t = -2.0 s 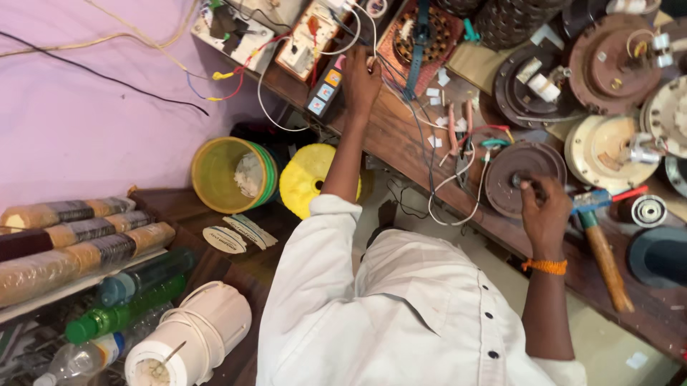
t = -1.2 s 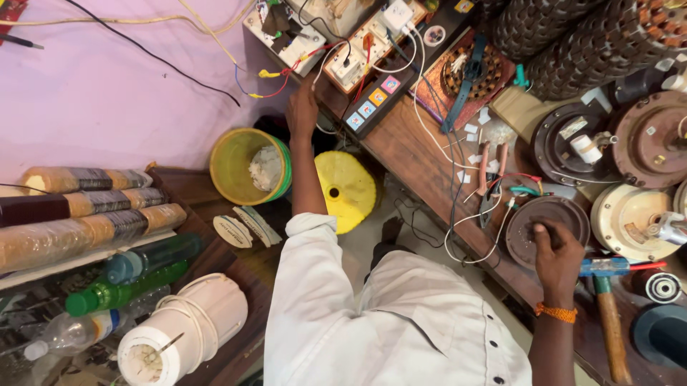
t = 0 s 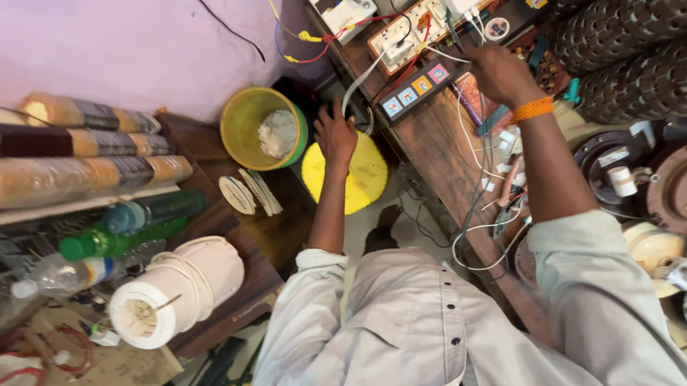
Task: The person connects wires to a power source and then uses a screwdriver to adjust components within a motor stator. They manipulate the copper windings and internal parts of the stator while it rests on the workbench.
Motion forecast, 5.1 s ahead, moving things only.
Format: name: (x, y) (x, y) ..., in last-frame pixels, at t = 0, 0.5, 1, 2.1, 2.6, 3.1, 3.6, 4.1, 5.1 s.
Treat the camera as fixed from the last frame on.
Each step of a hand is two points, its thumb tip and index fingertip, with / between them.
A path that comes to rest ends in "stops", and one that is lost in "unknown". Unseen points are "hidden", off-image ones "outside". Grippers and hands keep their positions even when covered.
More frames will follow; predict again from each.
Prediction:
long white charging cable: (349, 96) (447, 74) (459, 59) (558, 209) (598, 237) stops
white charging cable: (483, 172) (483, 172) (483, 172) (483, 172) (485, 169) (475, 157) (486, 171) (449, 163) (445, 164)
dark grey cable with test leads: (472, 204) (472, 204) (472, 204) (472, 204) (478, 198) (483, 150) (486, 136) (456, 174) (444, 190)
left hand: (351, 115)/(336, 95) (446, 48)/(455, 52) (501, 123)/(503, 98) (452, 101)/(446, 89) (496, 86)/(483, 68) (484, 92)/(483, 97) (474, 83)/(475, 101) (435, 121)/(445, 122) (441, 142)/(448, 139)
right hand: (469, 64)/(460, 52) (506, 108)/(480, 90) (465, 73)/(463, 61) outside (540, 200)/(531, 193) (467, 161)/(481, 147) (568, 128)/(570, 134) (520, 211)/(524, 201) (493, 250)/(491, 249)

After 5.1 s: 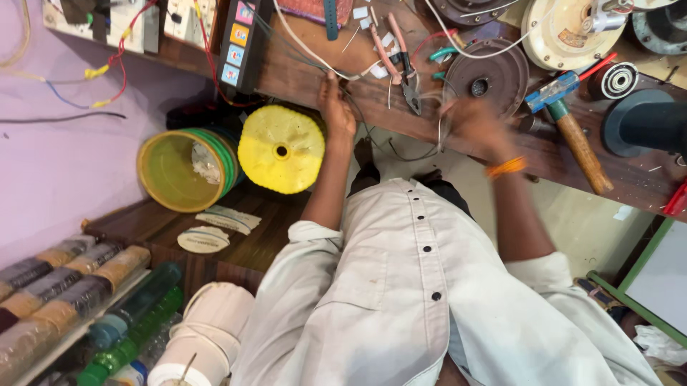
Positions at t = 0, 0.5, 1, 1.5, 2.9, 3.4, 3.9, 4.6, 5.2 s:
white charging cable: (352, 78) (349, 97) (359, 100) (361, 100) hidden outside stops
dark grey cable with test leads: (354, 107) (354, 115) (355, 105) (351, 113) (332, 152) (346, 116) outside outside outside
pink-handled pliers: (403, 69) (382, 75) (410, 37) hidden (406, 10) stops
left hand: (327, 63)/(333, 55) (334, 77)/(330, 68) (341, 84)/(338, 79) (345, 78)/(337, 84) (334, 142)/(340, 145) (319, 86)/(322, 81) (304, 25)/(316, 11) outside outside
right hand: (447, 121)/(445, 121) (394, 83)/(400, 73) (398, 24)/outside unknown

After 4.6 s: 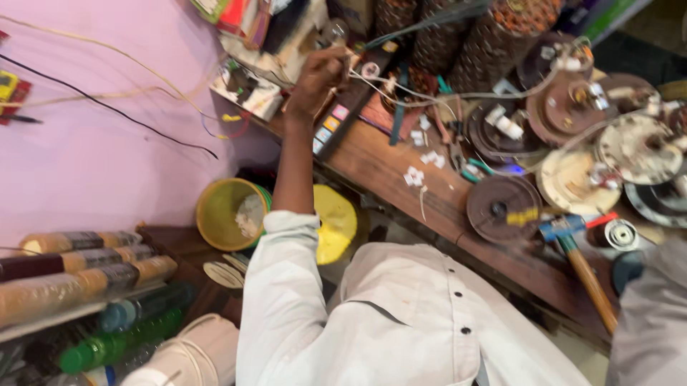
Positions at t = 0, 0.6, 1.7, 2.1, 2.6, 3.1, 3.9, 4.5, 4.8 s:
dark grey cable with test leads: (413, 27) (351, 45) (401, 76) (369, 44) (345, 27) outside outside outside outside
red wire with plug: (309, 137) (309, 137) (309, 137) (309, 137) (309, 137) (309, 137) (309, 137) (299, 113) (296, 127)
left hand: (348, 59)/(355, 55) (384, 71)/(375, 93) (428, 91)/(427, 115) (378, 23)/(377, 46) unknown
right hand: (625, 76)/(610, 47) (395, 105)/(401, 87) (413, 97)/(419, 58) (385, 64)/(385, 22) outside outside outside outside (392, 5)/outside

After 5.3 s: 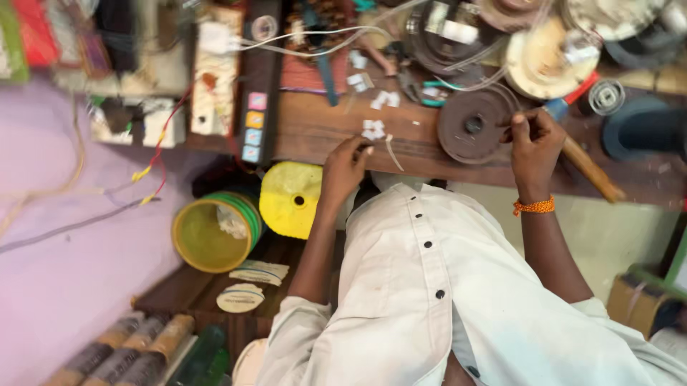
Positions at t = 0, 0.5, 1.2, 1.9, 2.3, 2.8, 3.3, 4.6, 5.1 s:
red wire with plug: (231, 139) (244, 154) (263, 175) (298, 168) (338, 161) (423, 191) (483, 236) outside outside
left hand: (368, 152)/(367, 145) (404, 135)/(397, 123) (274, 142)/(271, 139) (327, 163)/(318, 156) (312, 141)/(325, 145) (271, 135)/(285, 140) (241, 134)/(273, 134) outside outside
right hand: (518, 114)/(514, 123) (601, 145)/(599, 148) (581, 77)/(571, 85) (457, 134)/(454, 134) (348, 191)/(348, 195) (521, 190)/(515, 184) (598, 323)/(587, 316) outside (681, 103)/(678, 96)

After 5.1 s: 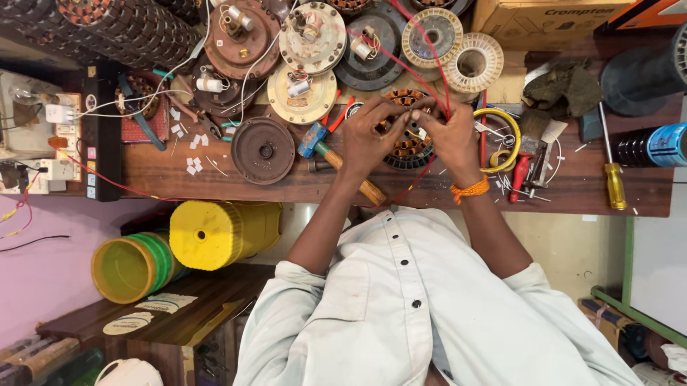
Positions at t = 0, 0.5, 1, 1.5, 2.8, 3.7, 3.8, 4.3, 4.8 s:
red wire with plug: (426, 169) (414, 170) (447, 105) (448, 118) (435, 159) (427, 150) (432, 150) (433, 165) (417, 169)
left hand: (406, 116)/(402, 109) (413, 109)/(406, 98) (412, 99)/(409, 97) (419, 121)/(418, 102) (410, 118)/(413, 112) (410, 127)/(415, 126) (407, 131)/(411, 131) (407, 141)/(403, 139) (393, 132)/(387, 118)
right hand: (412, 113)/(413, 108) (418, 112)/(413, 107) (427, 111)/(422, 106) (429, 114)/(426, 112) (481, 88)/(456, 99) (438, 78)/(440, 84) (459, 69)/(461, 79) (416, 114)/(424, 109) (435, 113)/(430, 114)

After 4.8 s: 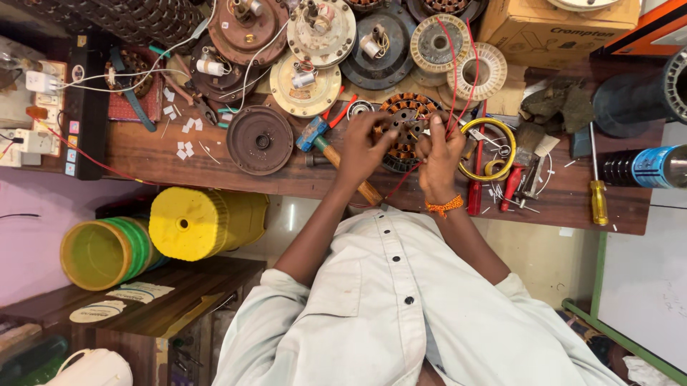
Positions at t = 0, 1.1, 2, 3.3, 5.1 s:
red wire with plug: (413, 172) (408, 164) (370, 164) (424, 185) (357, 220)
left hand: (393, 133)/(389, 119) (387, 151)/(406, 139) (359, 162)/(378, 156) (228, 148)/(233, 148) (151, 100)/(87, 93)
right hand: (436, 118)/(430, 119) (431, 174)/(432, 163) (382, 168)/(380, 167) (503, 133)/(497, 138) (530, 215)/(519, 218)

